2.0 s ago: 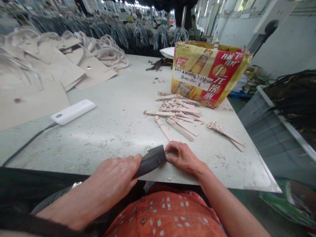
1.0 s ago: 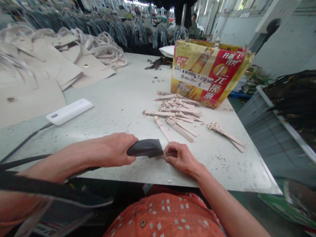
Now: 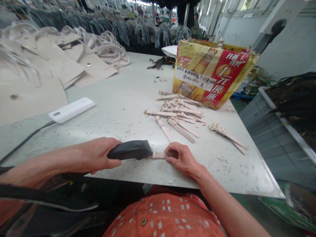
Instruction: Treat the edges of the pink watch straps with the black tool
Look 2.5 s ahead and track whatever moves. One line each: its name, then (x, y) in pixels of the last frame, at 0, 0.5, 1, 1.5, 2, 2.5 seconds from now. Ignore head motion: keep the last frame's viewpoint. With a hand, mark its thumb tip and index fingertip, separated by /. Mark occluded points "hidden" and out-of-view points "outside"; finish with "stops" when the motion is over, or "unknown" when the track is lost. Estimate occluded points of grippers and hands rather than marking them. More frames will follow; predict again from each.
black electric trimmer: (130, 150) (129, 153) (131, 161) (140, 155) (144, 155) (121, 163)
left hand: (117, 159)/(120, 157) (117, 163)/(117, 163) (116, 175)/(119, 172) (125, 170)/(128, 166) (131, 167)/(131, 163) (109, 179)/(106, 177)
right hand: (169, 161)/(166, 158) (163, 157)/(163, 157) (160, 161)/(161, 164) (161, 160)/(161, 161) (163, 158)/(159, 158) (157, 160)/(157, 155)

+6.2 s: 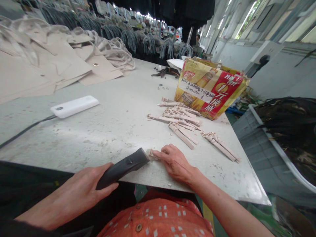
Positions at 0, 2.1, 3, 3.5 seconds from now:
black electric trimmer: (123, 168) hidden (131, 168) (128, 170)
pink buckled strap: (160, 157) (169, 164) stops
pink buckled strap: (182, 137) (174, 130) (193, 135) (192, 136)
right hand: (160, 159)/(149, 155) (174, 135)/(170, 136) (178, 137)/(173, 134) (174, 134)/(169, 136)

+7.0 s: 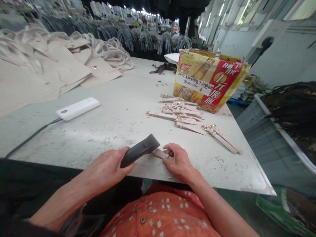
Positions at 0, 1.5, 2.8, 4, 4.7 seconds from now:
black electric trimmer: (140, 150) (137, 162) (137, 158) (151, 160) (157, 154)
pink buckled strap: (163, 155) (162, 156) (170, 156) (171, 156) (176, 149)
left hand: (133, 163)/(129, 163) (127, 176)/(127, 171) (129, 172)/(126, 172) (139, 171)/(139, 170) (146, 165)/(145, 166)
right hand: (163, 161)/(160, 152) (161, 158)/(159, 162) (166, 158)/(165, 159) (169, 151)/(166, 156) (175, 157)/(169, 150)

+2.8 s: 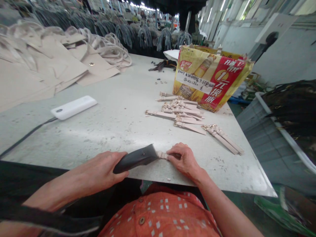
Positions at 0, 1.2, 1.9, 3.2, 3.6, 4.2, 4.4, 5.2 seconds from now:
black electric trimmer: (136, 159) (150, 160) (157, 154) hidden (129, 156) (133, 160) (138, 161) (144, 161)
pink buckled strap: (169, 156) (170, 156) (175, 149) hidden (221, 144) stops
pink buckled strap: (190, 128) (190, 128) (190, 128) (190, 128) (191, 127) (170, 151) (170, 154) (173, 155)
left hand: (127, 172)/(124, 172) (137, 172)/(137, 171) (144, 166)/(144, 166) unknown
right hand: (166, 158)/(164, 158) (168, 151)/(166, 156) (175, 157)/(169, 150) unknown

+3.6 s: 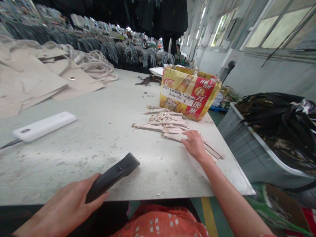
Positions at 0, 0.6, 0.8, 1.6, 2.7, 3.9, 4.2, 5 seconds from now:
black electric trimmer: (113, 176) (118, 180) (124, 181) (131, 180) (133, 179) (133, 175) (150, 173) (150, 167)
pink buckled strap: (178, 138) (159, 164) (159, 167) (162, 168) (161, 169) (164, 170) (168, 167) (169, 167)
left hand: (104, 189)/(101, 191) (110, 195)/(106, 197) (116, 199)/(114, 199) (120, 196)/(119, 196) (119, 196)/(118, 199) (124, 190)/(121, 191) (137, 186)/(137, 186) (138, 182)/(138, 180)
right hand: (171, 137)/(172, 129) (155, 169)/(153, 167) (154, 173)/(152, 171) (159, 172)/(154, 171) (164, 173)/(151, 170) (166, 173)/(153, 155) (167, 171)/(154, 154) (168, 165)/(156, 150)

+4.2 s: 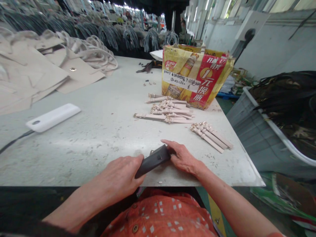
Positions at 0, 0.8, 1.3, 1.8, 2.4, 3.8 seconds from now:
black electric trimmer: (153, 161) (153, 156) (128, 163) (133, 175) (138, 173) hidden
pink buckled strap: (171, 155) (172, 155) (162, 159) (164, 162) (163, 161) (167, 157)
left hand: (140, 173)/(140, 173) (141, 169)/(141, 167) (120, 180)/(117, 179) (123, 192)/(123, 191) (128, 190)/(128, 189) unknown
right hand: (170, 159)/(157, 143) (171, 153)/(159, 139) (165, 158)/(160, 161) (160, 164)/(161, 166) (163, 158)/(164, 160) (171, 159)/(162, 150)

